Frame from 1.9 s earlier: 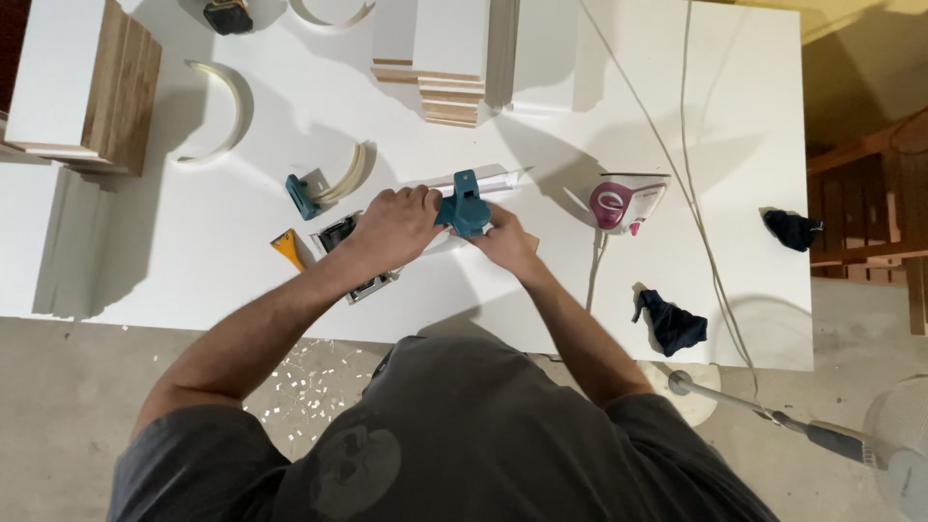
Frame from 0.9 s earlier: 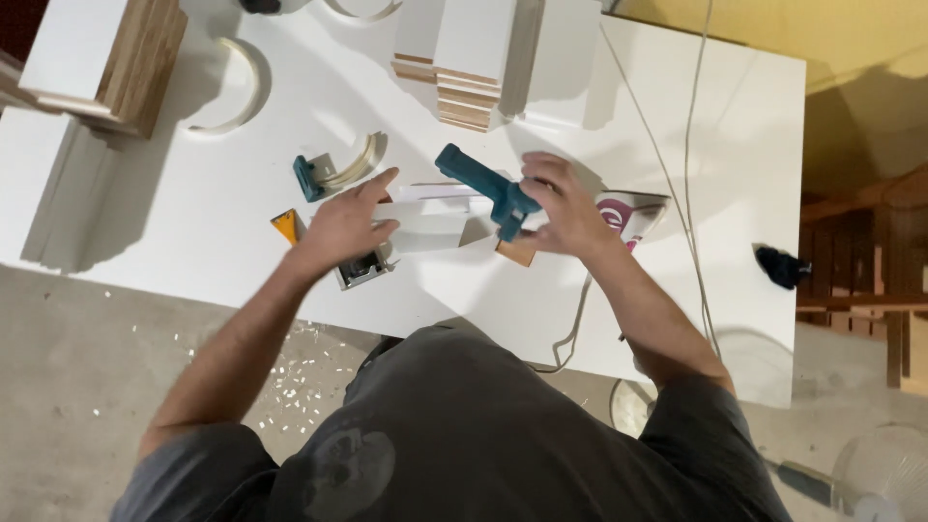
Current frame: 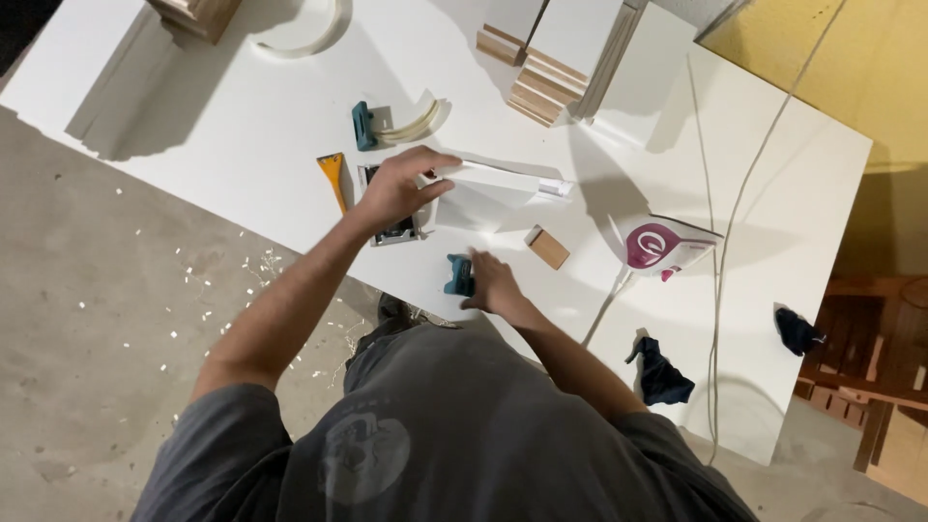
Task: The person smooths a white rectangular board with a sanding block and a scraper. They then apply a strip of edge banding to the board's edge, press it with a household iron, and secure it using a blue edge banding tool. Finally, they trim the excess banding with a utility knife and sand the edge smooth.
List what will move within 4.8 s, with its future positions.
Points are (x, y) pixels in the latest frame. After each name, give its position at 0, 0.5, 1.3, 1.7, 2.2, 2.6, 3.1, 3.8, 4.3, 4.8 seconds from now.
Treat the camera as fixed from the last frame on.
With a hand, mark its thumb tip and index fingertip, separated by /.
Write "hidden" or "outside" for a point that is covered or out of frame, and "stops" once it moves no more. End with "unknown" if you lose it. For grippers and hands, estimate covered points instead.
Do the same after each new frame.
teal edge banding end cutter with round knob: (461, 276) (453, 238) (409, 169) (417, 159) (439, 157) (438, 162) (441, 154) (215, 148) (257, 87) (267, 79)
white rectangular board: (481, 197) (478, 183) (477, 176) (478, 174) (470, 189) (477, 181) (477, 196) (474, 187) (470, 200) (459, 275)
left hand: (453, 184)/(462, 156) (447, 188)/(446, 138) (446, 184)/(446, 134) (448, 186)/(444, 131) (447, 197)/(442, 137) (446, 154)/(440, 171) (462, 175)/(444, 167) (227, 157)/(200, 164) (274, 110)/(229, 109) (430, 273)/(465, 275)
right hand: (463, 306)/(467, 255) (474, 270)/(487, 240) (452, 213)/(470, 191) (451, 205)/(471, 181) (467, 203)/(485, 171) (465, 212)/(478, 181) (460, 206)/(473, 167) (487, 210)/(491, 190) (480, 245)/(484, 231) (443, 337)/(450, 333)

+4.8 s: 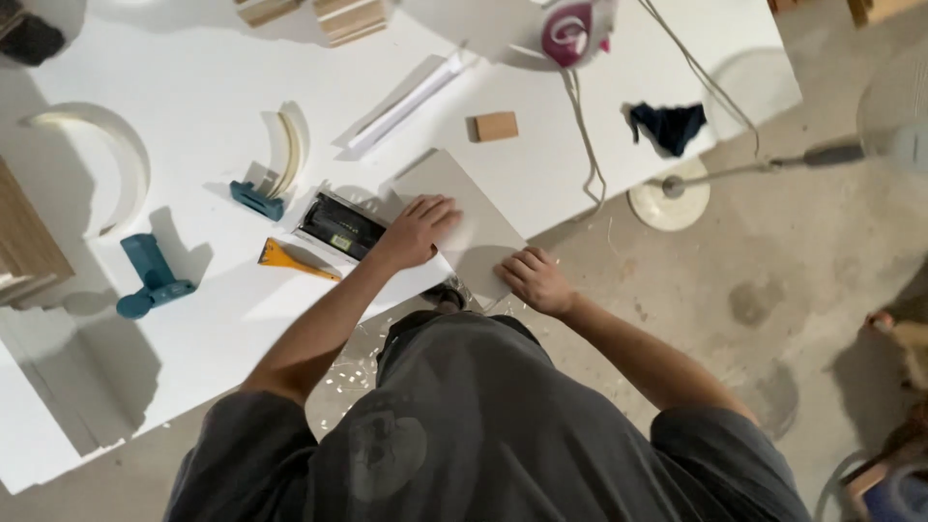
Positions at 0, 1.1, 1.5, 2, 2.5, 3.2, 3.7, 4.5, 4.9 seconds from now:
white rectangular board: (461, 228) (449, 235) (445, 218) (445, 217) (445, 217) (441, 213) (470, 198) (456, 214) (459, 213)
small teal edge trimmer: (257, 200) (362, 270) (466, 321) (450, 312) (475, 298) (507, 329) (464, 334) (470, 303) (556, 258)
left hand: (434, 244)/(459, 218) (355, 277)/(371, 259) (489, 248)/(499, 231) (484, 259)/(496, 241) (483, 261)/(494, 243) (450, 267)/(486, 272) (516, 262)/(519, 238) (504, 255)/(509, 242) (504, 253)/(510, 243)
right hand: (499, 280)/(500, 272) (386, 319)/(420, 283) (456, 320)/(478, 303) (458, 308)/(460, 298) (477, 284)/(473, 287) (515, 325)/(508, 326) (472, 331)/(468, 326) (476, 295)/(482, 290) (564, 255)/(557, 256)

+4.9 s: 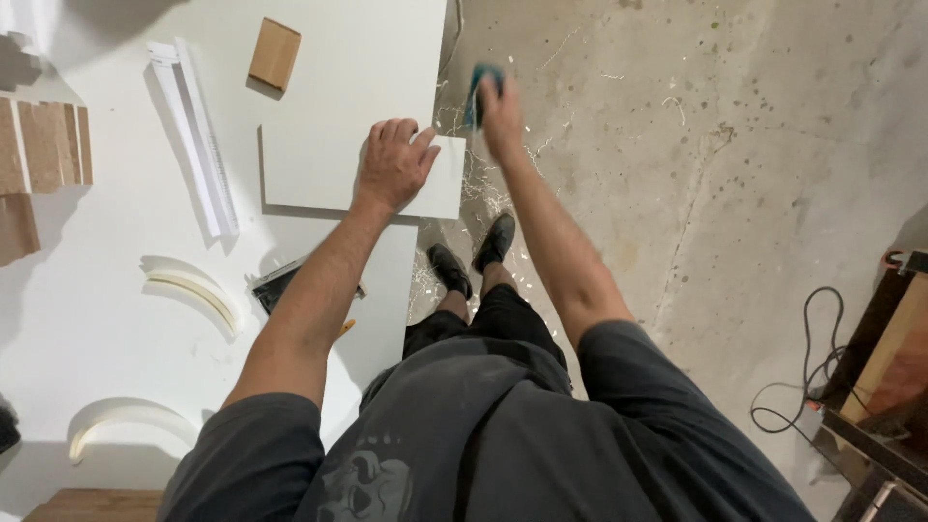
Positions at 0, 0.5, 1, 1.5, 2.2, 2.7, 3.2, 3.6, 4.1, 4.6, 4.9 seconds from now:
small teal edge trimmer: (483, 94) (497, 206) (202, 275) (202, 269) (201, 260) stops
black sanding block: (293, 287) (293, 287) (303, 303) (456, 288) (465, 205) (459, 151) (456, 200) (451, 226) (370, 299) stops
yellow scraper: (345, 328) (345, 328) (345, 328) (345, 328) (345, 328) (345, 328) (345, 328) (345, 328) (381, 315) (420, 302) (458, 240)
left hand: (437, 151)/(431, 135) (442, 159)/(437, 142) (217, 273)/(183, 263) (214, 205)/(179, 209) (423, 147)/(405, 124) (423, 147)/(405, 124) (418, 145)/(407, 126) stops
right hand: (487, 82)/(484, 87) (498, 201)/(503, 180) (328, 312)/(305, 289) (460, 263)/(463, 256) (468, 185)/(472, 188) (457, 151)/(469, 152) (450, 184)/(462, 183) (453, 212)/(454, 210) (339, 318)/(331, 310) (416, 329)/(420, 317) (455, 250)/(445, 260)

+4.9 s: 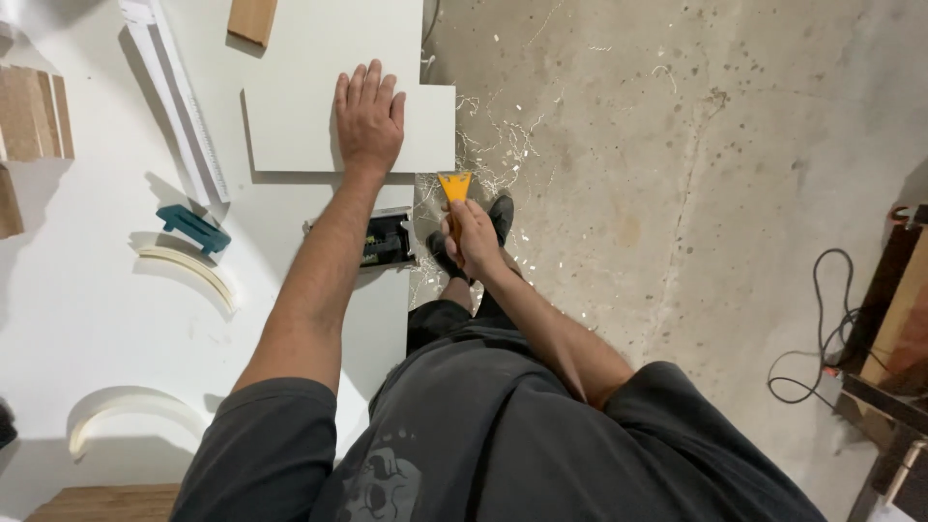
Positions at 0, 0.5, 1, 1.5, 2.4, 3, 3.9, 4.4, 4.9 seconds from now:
black sanding block: (370, 241) (370, 241) (370, 241) (370, 241) (362, 238) (468, 174) (453, 141) (443, 72) (396, 240)
yellow scraper: (457, 197) (452, 171) (454, 112) (511, 166) (352, 295) stops
left hand: (402, 93)/(392, 74) (403, 94)/(394, 76) (404, 95)/(395, 77) (522, 139)/(516, 136) (371, 92)/(357, 72) (380, 90)/(360, 73) (382, 92)/(360, 73) (380, 90)/(359, 73) (430, 185)/(423, 112)
right hand: (454, 199)/(445, 210) (452, 172)/(441, 184) (459, 110)/(449, 122) (511, 174)/(503, 168) (363, 264)/(349, 230) (468, 170)/(473, 168) (442, 142)/(457, 143) (427, 82)/(440, 89) (371, 268)/(384, 251)

